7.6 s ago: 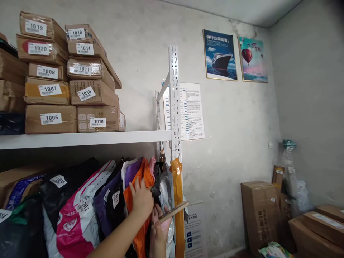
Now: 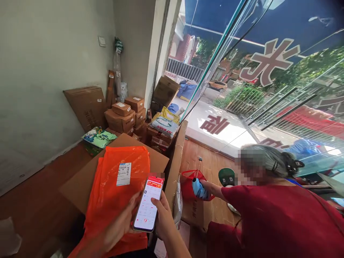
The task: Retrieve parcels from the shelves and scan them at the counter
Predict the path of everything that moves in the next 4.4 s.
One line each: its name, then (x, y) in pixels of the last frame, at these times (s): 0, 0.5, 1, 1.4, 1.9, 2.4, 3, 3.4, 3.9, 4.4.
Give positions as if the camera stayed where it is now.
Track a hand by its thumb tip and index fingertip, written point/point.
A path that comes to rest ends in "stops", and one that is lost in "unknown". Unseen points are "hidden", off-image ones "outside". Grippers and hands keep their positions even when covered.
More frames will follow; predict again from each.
smartphone: (149, 204) (152, 210) (143, 210) (137, 208) (136, 208) (134, 211) (135, 211) (138, 210) (136, 211) (134, 212)
left hand: (132, 196)/(143, 190) (140, 206)/(145, 197) (129, 208)/(139, 195) (126, 208)/(132, 194) (125, 209)/(129, 193) (121, 210)/(132, 194) (123, 211)/(129, 193) (128, 214)/(129, 193) (123, 213)/(127, 193) (121, 239)/(122, 195)
right hand: (151, 198)/(152, 189) (153, 202)/(151, 193) (148, 198)/(145, 197) (140, 197)/(138, 189) (138, 202)/(135, 193) (143, 212)/(133, 199) (146, 215)/(134, 204) (138, 205)/(135, 197) (142, 216)/(134, 203) (146, 222)/(134, 203)

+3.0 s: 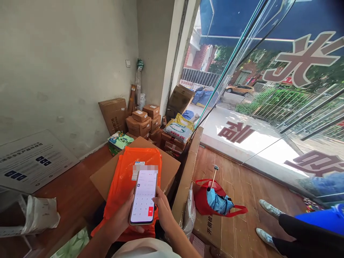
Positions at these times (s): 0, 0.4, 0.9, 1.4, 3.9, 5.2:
smartphone: (145, 196) (147, 195) (145, 196) (144, 196) (131, 177) (170, 195)
large orange mailer bag: (127, 188) (127, 188) (127, 188) (127, 188) (127, 188) (149, 182)
left hand: (135, 192)/(142, 183) (139, 195)/(141, 182) (135, 193)/(140, 183) (133, 213)/(136, 184) (112, 193)/(110, 197) (133, 178)/(135, 176)
right hand: (153, 199)/(145, 190) (147, 190)/(146, 185) (150, 200)/(145, 190) (153, 204)/(144, 188) (139, 171)/(133, 175) (174, 196)/(175, 189)

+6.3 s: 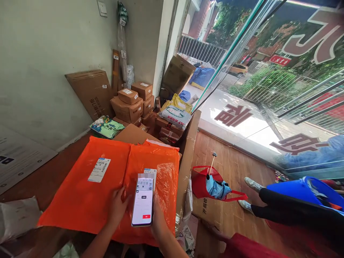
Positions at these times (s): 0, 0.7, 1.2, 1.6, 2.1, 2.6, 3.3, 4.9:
smartphone: (144, 201) (144, 203) (150, 211) (181, 225) (178, 228) (157, 219) (145, 190) (181, 233)
large orange mailer bag: (150, 190) (150, 190) (147, 199) (146, 204) (136, 227) (62, 200) (57, 200) (57, 200)
small orange mailer bag: (160, 144) (160, 144) (160, 144) (160, 144) (160, 144) (160, 144) (152, 177) (151, 180)
left hand: (129, 193)/(126, 186) (125, 194)/(122, 198) (129, 190)/(126, 194) (125, 189)/(126, 190) (117, 185)/(120, 180) (84, 177)/(79, 171) (130, 184)/(128, 181) (132, 184)/(132, 186)
right hand: (156, 193)/(144, 191) (157, 197)/(146, 192) (151, 239)/(155, 195) (187, 253)/(186, 210) (184, 250)/(182, 209) (161, 232)/(161, 206) (153, 187)/(148, 183) (182, 252)/(186, 221)

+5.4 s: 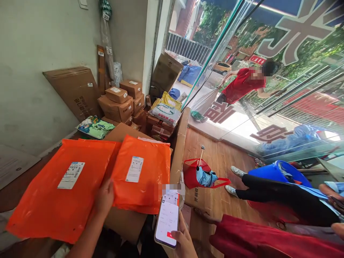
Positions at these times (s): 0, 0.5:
smartphone: (168, 218) (158, 211)
small orange mailer bag: (139, 173) (90, 184)
left hand: (111, 182)/(114, 180) (80, 181)/(77, 182)
right hand: (171, 232)/(172, 204) (166, 211)/(163, 199)

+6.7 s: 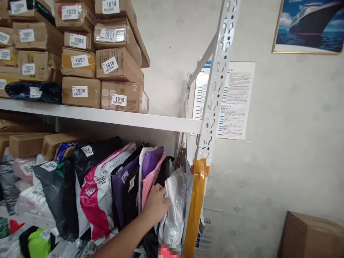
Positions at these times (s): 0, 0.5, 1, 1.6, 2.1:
smartphone: hidden (142, 230) (156, 220) (158, 219) (159, 219)
pink mailer bag: (151, 179) (159, 176) (166, 172) stops

